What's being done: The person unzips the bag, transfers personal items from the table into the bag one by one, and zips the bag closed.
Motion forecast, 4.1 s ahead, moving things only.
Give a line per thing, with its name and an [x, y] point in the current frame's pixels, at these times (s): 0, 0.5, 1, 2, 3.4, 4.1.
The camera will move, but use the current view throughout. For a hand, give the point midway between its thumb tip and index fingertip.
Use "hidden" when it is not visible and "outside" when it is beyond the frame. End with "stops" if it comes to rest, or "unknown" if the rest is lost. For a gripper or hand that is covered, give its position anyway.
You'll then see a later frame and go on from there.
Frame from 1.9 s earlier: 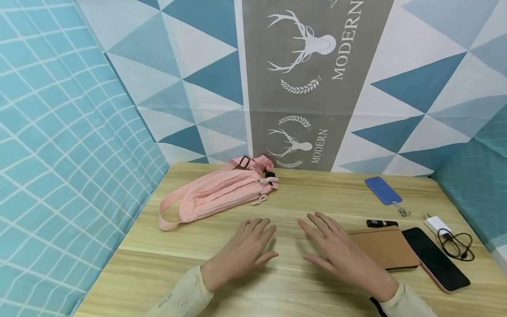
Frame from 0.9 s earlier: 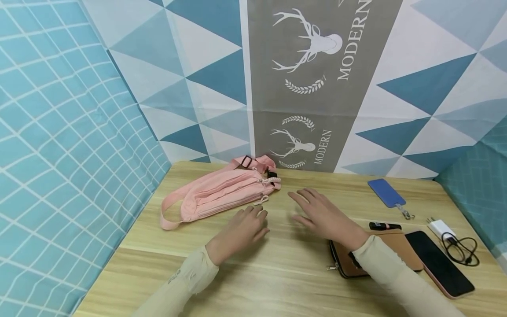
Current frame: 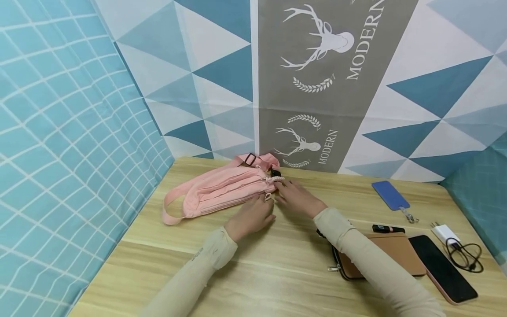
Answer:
pink waist bag: [227, 189] [232, 191] [237, 193] [261, 208] [276, 226] [282, 231]
left hand: [270, 212] [269, 211] [264, 220] [277, 230] [285, 250] [270, 243]
right hand: [269, 191] [274, 195] [275, 208] [302, 231] [320, 251] [327, 252]

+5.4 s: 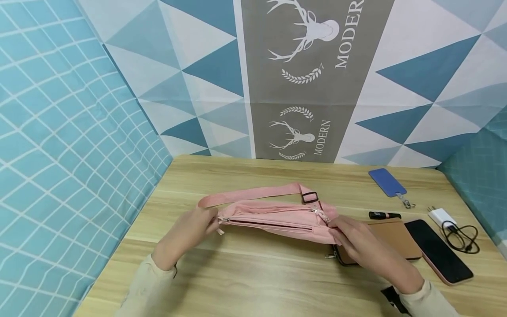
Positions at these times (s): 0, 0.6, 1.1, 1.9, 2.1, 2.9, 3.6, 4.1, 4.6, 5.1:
pink waist bag: [276, 220] [276, 218] [278, 219] [285, 214] [286, 217] [279, 218] [276, 223] [275, 221] [272, 222] [270, 221]
left hand: [207, 225] [212, 227] [259, 224] [264, 215] [267, 221] [252, 203] [257, 209] [248, 201] [250, 206] [251, 208]
right hand: [327, 234] [327, 232] [328, 229] [306, 232] [283, 239] [282, 251] [281, 245] [288, 253] [279, 251] [305, 246]

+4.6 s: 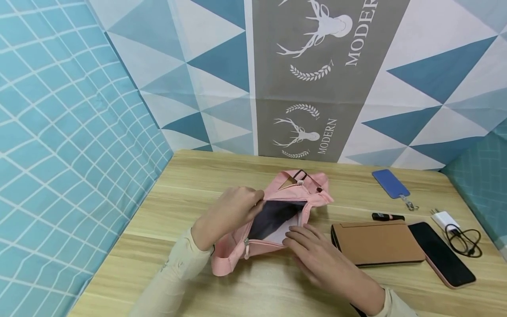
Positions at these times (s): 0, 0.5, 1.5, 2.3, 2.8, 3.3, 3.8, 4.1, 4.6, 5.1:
pink waist bag: [276, 221] [275, 221] [273, 221] [272, 222] [273, 222] [273, 223] [270, 223] [266, 217] [273, 212] [276, 213]
brown zippered wallet: [378, 242] [378, 242] [375, 244] [373, 231] [360, 228] [365, 222] [319, 228] [286, 239] [272, 249] [276, 247]
left hand: [254, 205] [255, 206] [254, 207] [256, 207] [256, 207] [257, 209] [257, 209] [258, 212] [262, 215] [264, 219]
right hand: [284, 251] [309, 247] [347, 238] [367, 226] [364, 228] [372, 223] [331, 234] [304, 247] [276, 271] [285, 259]

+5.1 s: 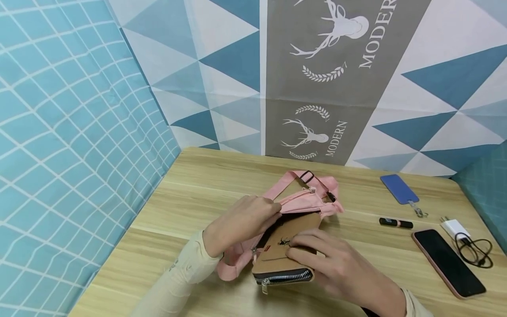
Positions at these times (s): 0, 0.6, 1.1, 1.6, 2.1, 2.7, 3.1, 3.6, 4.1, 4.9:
pink waist bag: [284, 214] [286, 218] [287, 217] [286, 218] [286, 220] [301, 212] [304, 212] [305, 212] [307, 214] [310, 216]
brown zippered wallet: [287, 247] [286, 249] [285, 240] [289, 234] [294, 224] [307, 208] [306, 206] [299, 210] [304, 208] [306, 209]
left hand: [271, 219] [275, 225] [275, 227] [275, 223] [264, 216] [267, 206] [268, 201] [268, 196] [273, 204] [273, 214]
right hand: [293, 260] [290, 258] [296, 241] [298, 230] [302, 222] [313, 207] [311, 202] [303, 208] [311, 201] [313, 201]

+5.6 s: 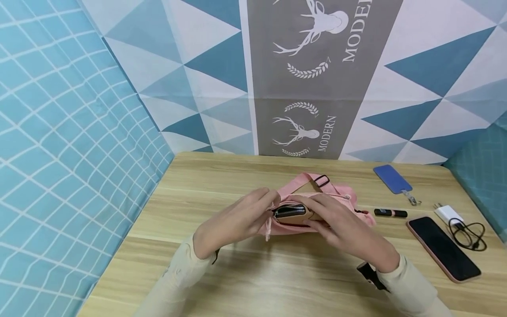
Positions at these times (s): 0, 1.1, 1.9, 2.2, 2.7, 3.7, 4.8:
brown zippered wallet: [296, 215] [299, 213] [298, 219] [298, 221] [292, 226] [307, 220] [300, 222]
left hand: [269, 209] [277, 208] [272, 221] [273, 218] [274, 214] stops
right hand: [298, 212] [294, 214] [287, 219] [290, 221] [285, 226] [290, 221] [309, 205]

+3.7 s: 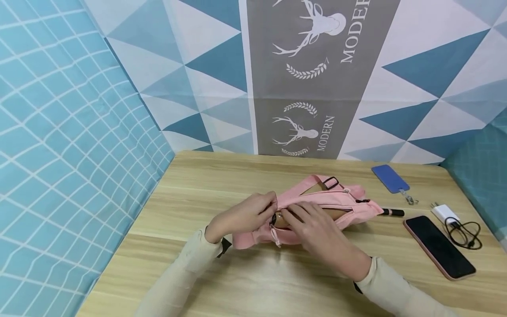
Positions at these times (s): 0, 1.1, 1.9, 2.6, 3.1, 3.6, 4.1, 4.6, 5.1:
brown zippered wallet: [305, 217] [298, 220] [288, 218] [284, 218] [283, 216] [281, 217] [279, 218] [294, 215] [289, 222]
right hand: [288, 219] [307, 204] [288, 203] [283, 207] [287, 200] [278, 203] [275, 223] [279, 226] [276, 228]

